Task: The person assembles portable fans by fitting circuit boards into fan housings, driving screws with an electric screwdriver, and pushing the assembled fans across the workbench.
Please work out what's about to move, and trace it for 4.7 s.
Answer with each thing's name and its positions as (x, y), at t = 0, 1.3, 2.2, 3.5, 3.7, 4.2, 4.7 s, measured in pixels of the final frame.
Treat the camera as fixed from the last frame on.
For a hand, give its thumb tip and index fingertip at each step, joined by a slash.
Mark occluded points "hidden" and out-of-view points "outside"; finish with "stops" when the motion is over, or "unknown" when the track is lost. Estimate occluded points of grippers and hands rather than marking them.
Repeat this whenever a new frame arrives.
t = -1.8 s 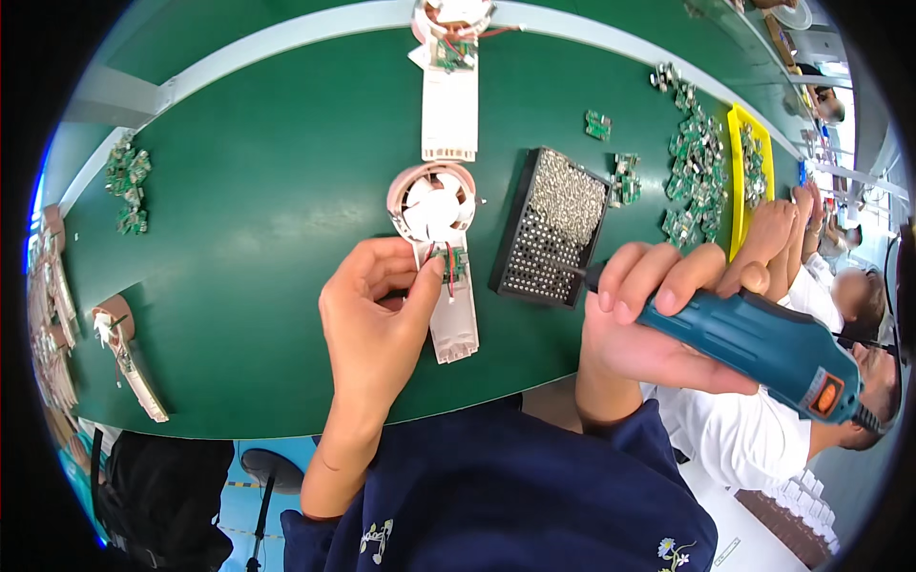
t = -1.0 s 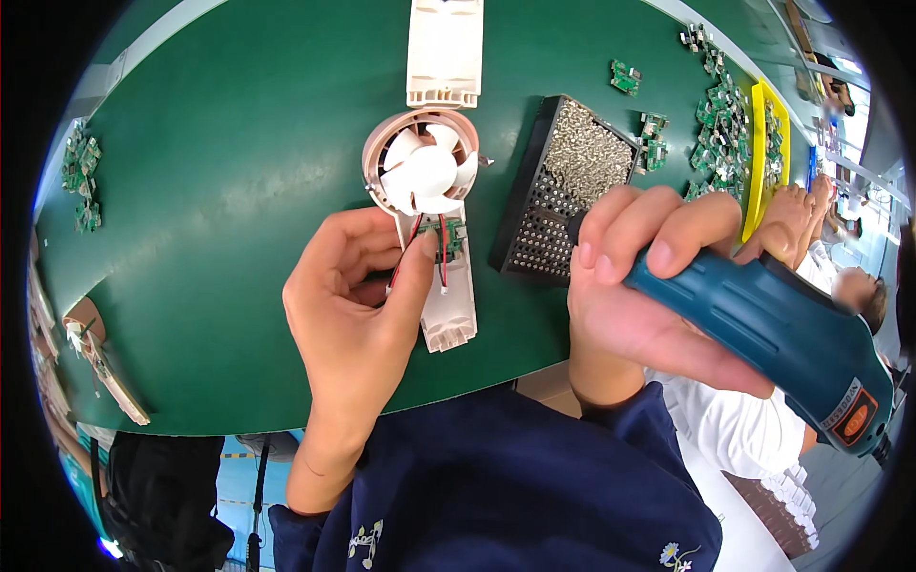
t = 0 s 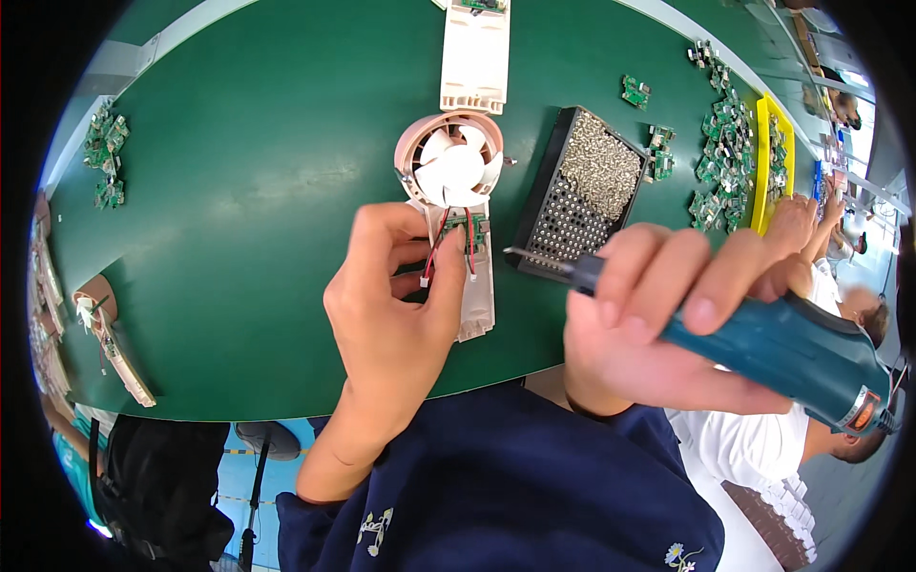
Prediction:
teal electric screwdriver: (744, 340) (737, 305) (737, 306) (735, 285) (735, 282) (699, 356) (687, 376)
left hand: (454, 236)/(419, 226) (464, 256)/(460, 238) stops
right hand: (795, 422)/(804, 255) (763, 383)/(771, 227) (769, 381)/(770, 212) unknown

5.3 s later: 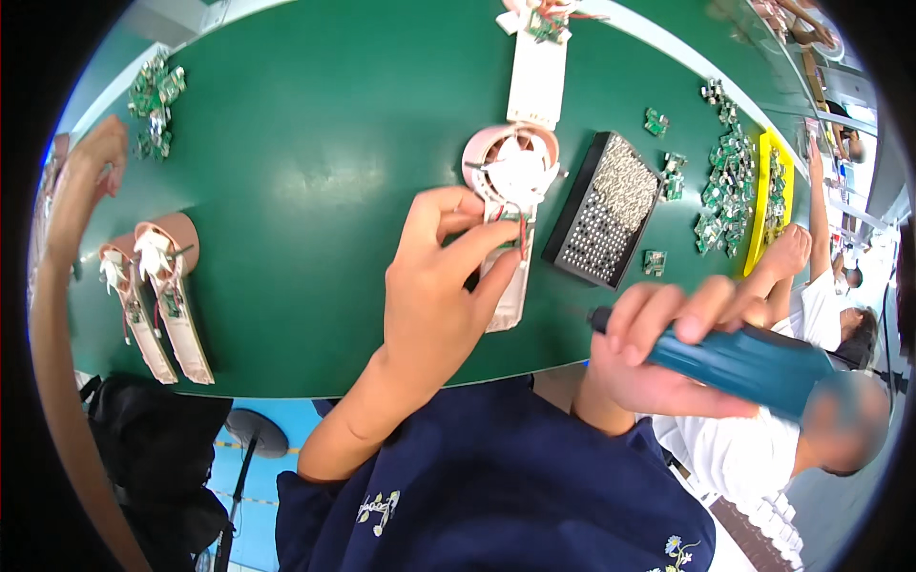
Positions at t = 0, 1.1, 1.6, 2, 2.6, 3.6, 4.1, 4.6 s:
teal electric screwdriver: (723, 360) (564, 238) (511, 198) (578, 168) (623, 234) (563, 222) (742, 305) (778, 314)
pink fan housing with circuit board: (508, 226) (464, 255) (412, 230) (443, 86) (488, 30) stops
pink fan housing with circuit board: (175, 295) (175, 295) (175, 295) (175, 295) (175, 295) (205, 283) (472, 248) (480, 247)
left hand: (511, 252)/(510, 230) (441, 252)/(435, 238) (382, 230)/(375, 224) (414, 69)/(410, 64) (274, 197)/(253, 157) (197, 292)/(188, 279) (458, 258)/(468, 244) (466, 257)/(474, 237)
right hand: (757, 429)/(771, 283) (492, 287)/(520, 251) (444, 259)/(466, 221) (517, 184)/(527, 166) (582, 231)/(587, 200) (506, 239)/(517, 205) (735, 315)/(725, 246) (777, 390)/(813, 250)

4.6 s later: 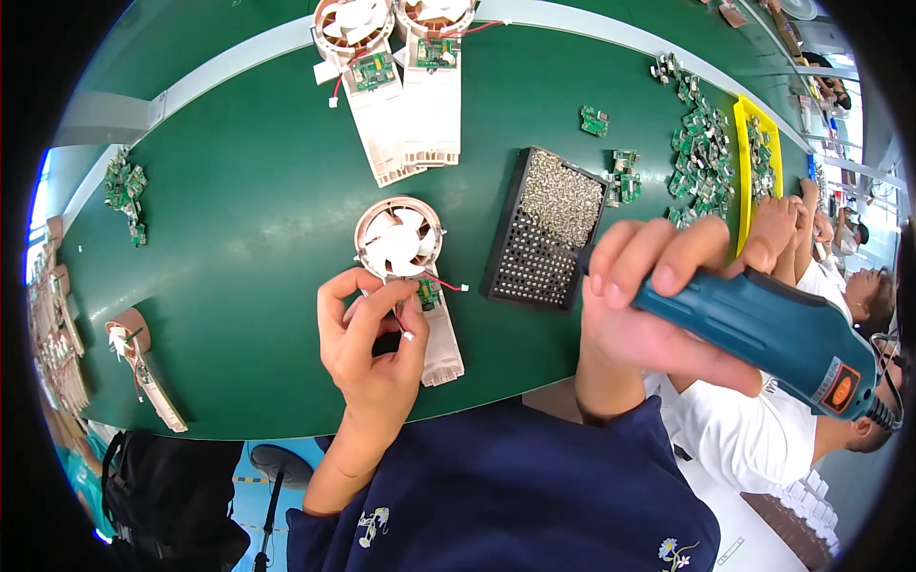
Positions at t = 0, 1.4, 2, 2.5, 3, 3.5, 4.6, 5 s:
teal electric screwdriver: (744, 326) (605, 467) (579, 470) (517, 291) (450, 246) (432, 235) (412, 231) (413, 232)
pink fan housing with circuit board: (419, 290) (424, 285) (421, 291) (404, 295) (388, 300) (370, 292) stops
left hand: (407, 302)/(406, 284) (419, 297)/(412, 279) (423, 301)/(414, 283) (398, 301)/(393, 287) (381, 302)/(375, 286) (367, 296)/(357, 282) (360, 296)/(349, 282) (360, 294)/(347, 280)
right hand: (755, 411)/(782, 241) (623, 516)/(651, 408) (579, 528)/(567, 401) (462, 334)/(493, 285) (408, 313)/(427, 279) (389, 306)/(408, 270) (378, 300)/(396, 262) (379, 300)/(395, 263)

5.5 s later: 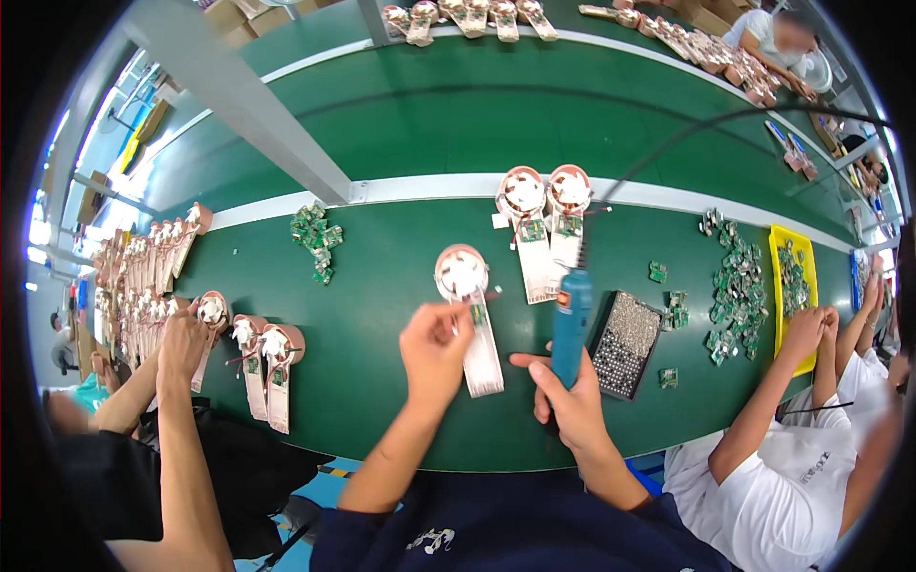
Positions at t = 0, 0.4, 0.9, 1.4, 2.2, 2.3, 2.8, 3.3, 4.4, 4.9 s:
teal electric screwdriver: (570, 332) (588, 354) (567, 363) (571, 371) (725, 347) (724, 344) (721, 328) (717, 306) (664, 403) (684, 419)
pink fan housing with circuit board: (472, 316) (481, 225) (479, 233) stops
pink fan housing with circuit board: (279, 376) (279, 376) (278, 373) (299, 367) (535, 370) (537, 370) (536, 370) (537, 368) (552, 360) (552, 358)
left hand: (468, 314)/(465, 308) (479, 226)/(474, 211) (278, 387)/(262, 374) (292, 369)/(289, 362) (532, 374)/(518, 369) (533, 374)/(518, 369) (534, 374)/(519, 367) (534, 373)/(520, 367) (553, 363)/(537, 359) (548, 363)/(534, 360)
right hand: (535, 364)/(547, 349) (548, 386)/(559, 364) (534, 398)/(543, 376) (532, 405)/(545, 384) (744, 407)/(715, 291) (743, 403)/(715, 289) (747, 383)/(712, 276) (756, 351)/(711, 265) (694, 432)/(666, 359) (710, 465)/(700, 373)

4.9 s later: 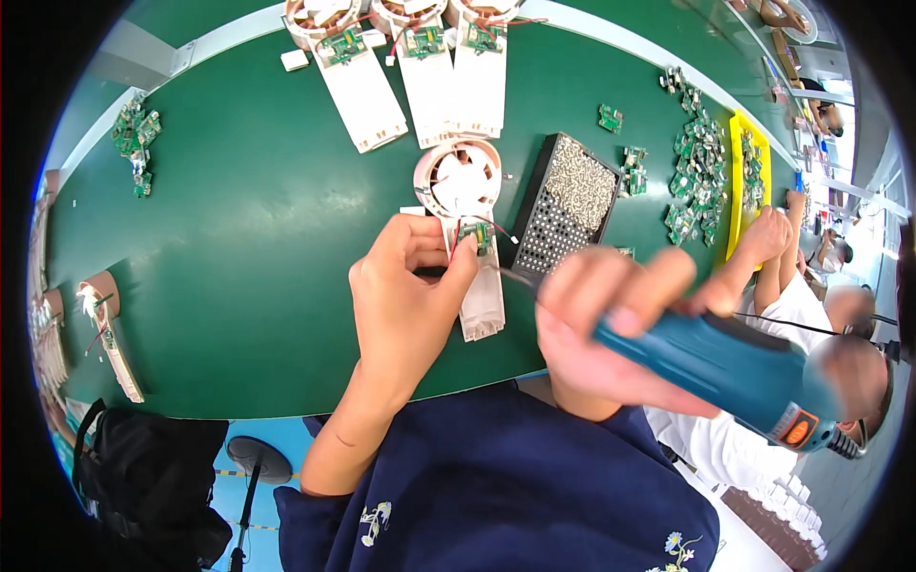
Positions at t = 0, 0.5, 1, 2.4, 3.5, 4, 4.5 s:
teal electric screwdriver: (701, 357) (473, 243) (467, 237) (469, 228) (498, 247) (503, 240) (521, 265)
pink fan housing with circuit board: (472, 236) (394, 291) (392, 285) (395, 286) (270, 87) (249, 116) (249, 116)
pink fan housing with circuit board: (109, 333) (109, 333) (109, 333) (109, 333) (109, 333) (109, 333) (199, 314)
left hand: (467, 243)/(445, 240) (386, 296)/(374, 286) (387, 291)/(374, 278) (384, 295)/(375, 276) (271, 79)/(257, 84) (166, 339)/(137, 312) (190, 323)/(189, 312)
right hand: (725, 420)/(744, 296) (426, 307)/(452, 273) (421, 301)/(437, 264) (422, 295)/(435, 260) (463, 288)/(470, 256) (461, 288)/(468, 251) (478, 311)/(485, 269)

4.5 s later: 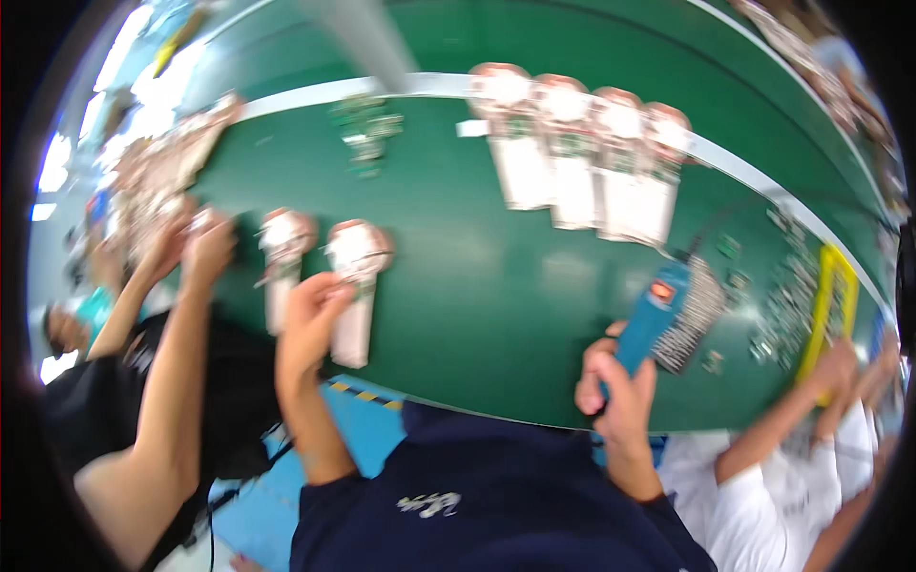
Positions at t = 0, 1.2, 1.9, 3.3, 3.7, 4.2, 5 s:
teal electric screwdriver: (641, 329) (753, 353) (755, 350) (684, 407) (654, 355) (609, 317) (608, 315)
pink fan housing with circuit board: (355, 290) (577, 317) (581, 319) (580, 314) (532, 329) (544, 327) (545, 324)
left hand: (347, 294)/(347, 285) (557, 325)/(546, 321) (563, 323)/(552, 320) (577, 321)/(562, 319) (533, 335)/(520, 329) (528, 341)/(525, 331) (529, 344)/(521, 327)
right hand: (605, 356)/(614, 327) (759, 417)/(767, 292) (766, 409)/(754, 295) (705, 452)/(700, 351) (637, 367)/(639, 333) (562, 355)/(578, 334) (565, 356)/(577, 331)

